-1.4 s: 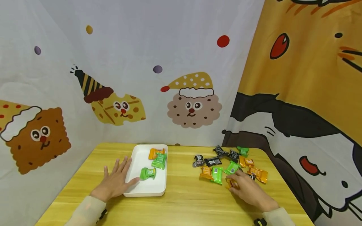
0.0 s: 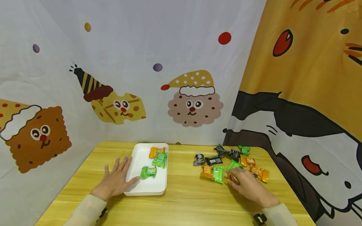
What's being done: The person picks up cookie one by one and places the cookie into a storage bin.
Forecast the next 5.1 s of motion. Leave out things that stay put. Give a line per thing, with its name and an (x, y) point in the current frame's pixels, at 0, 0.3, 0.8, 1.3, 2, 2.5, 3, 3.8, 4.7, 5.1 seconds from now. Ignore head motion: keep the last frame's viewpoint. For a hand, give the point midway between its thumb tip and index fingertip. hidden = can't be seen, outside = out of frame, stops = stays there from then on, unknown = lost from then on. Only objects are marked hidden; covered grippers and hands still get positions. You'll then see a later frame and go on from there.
orange wrapped cookie: (231, 178) (229, 175) (221, 172) (209, 169) (192, 165) (183, 166) (174, 165) (156, 164) (151, 165) (156, 164)
right hand: (228, 179) (226, 175) (216, 172) (205, 171) (192, 168) (182, 168) (172, 168) (156, 166) (150, 168) (153, 167)

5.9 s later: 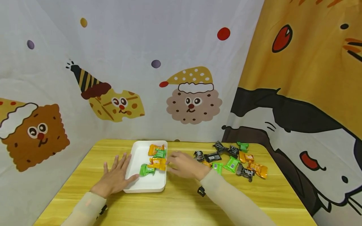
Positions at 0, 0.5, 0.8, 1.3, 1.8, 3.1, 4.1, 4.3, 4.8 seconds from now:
orange wrapped cookie: (207, 164) (207, 164) (207, 164) (207, 164) (205, 170) (204, 171) (200, 174) (200, 174) (196, 173)
right hand: (168, 168) (182, 171) (191, 171) (204, 170) (204, 171) (202, 173) (199, 175) (198, 174) (194, 175)

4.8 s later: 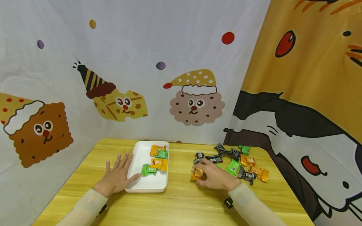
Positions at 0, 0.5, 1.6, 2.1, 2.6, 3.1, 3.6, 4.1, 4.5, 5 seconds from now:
orange wrapped cookie: (197, 175) (194, 172) (174, 158) (161, 155) (149, 155) (139, 158) (141, 159) stops
right hand: (195, 176) (192, 173) (171, 160) (158, 159) (146, 157) (136, 160) (136, 161) (144, 163) (153, 165) (162, 172)

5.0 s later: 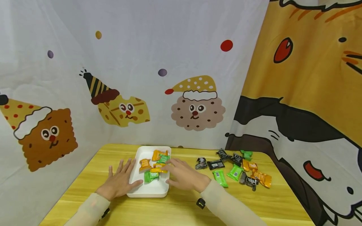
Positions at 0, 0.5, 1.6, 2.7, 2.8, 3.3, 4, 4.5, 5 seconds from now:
right hand: (163, 176) (180, 178) (212, 181) (216, 182) (216, 183) (216, 185) (217, 186) (215, 186) (212, 186)

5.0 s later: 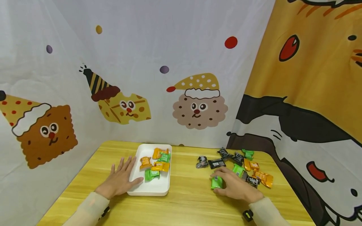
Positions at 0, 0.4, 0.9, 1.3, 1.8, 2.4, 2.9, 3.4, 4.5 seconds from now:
green wrapped cookie: (217, 183) (211, 182) (201, 182) (195, 182) (189, 182) (179, 182) (168, 184) (164, 185) (159, 185)
right hand: (213, 185) (208, 184) (197, 184) (192, 184) (186, 185) (175, 185) (164, 188) (160, 187) (157, 187)

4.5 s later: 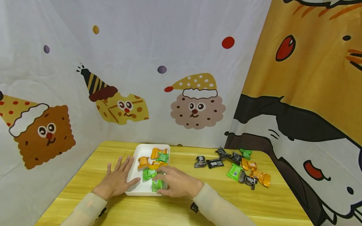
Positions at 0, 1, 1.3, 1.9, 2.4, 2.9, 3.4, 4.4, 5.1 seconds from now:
right hand: (155, 187) (172, 187) (183, 185) (207, 180) (228, 176) (254, 175) (255, 179) (254, 178) (256, 174)

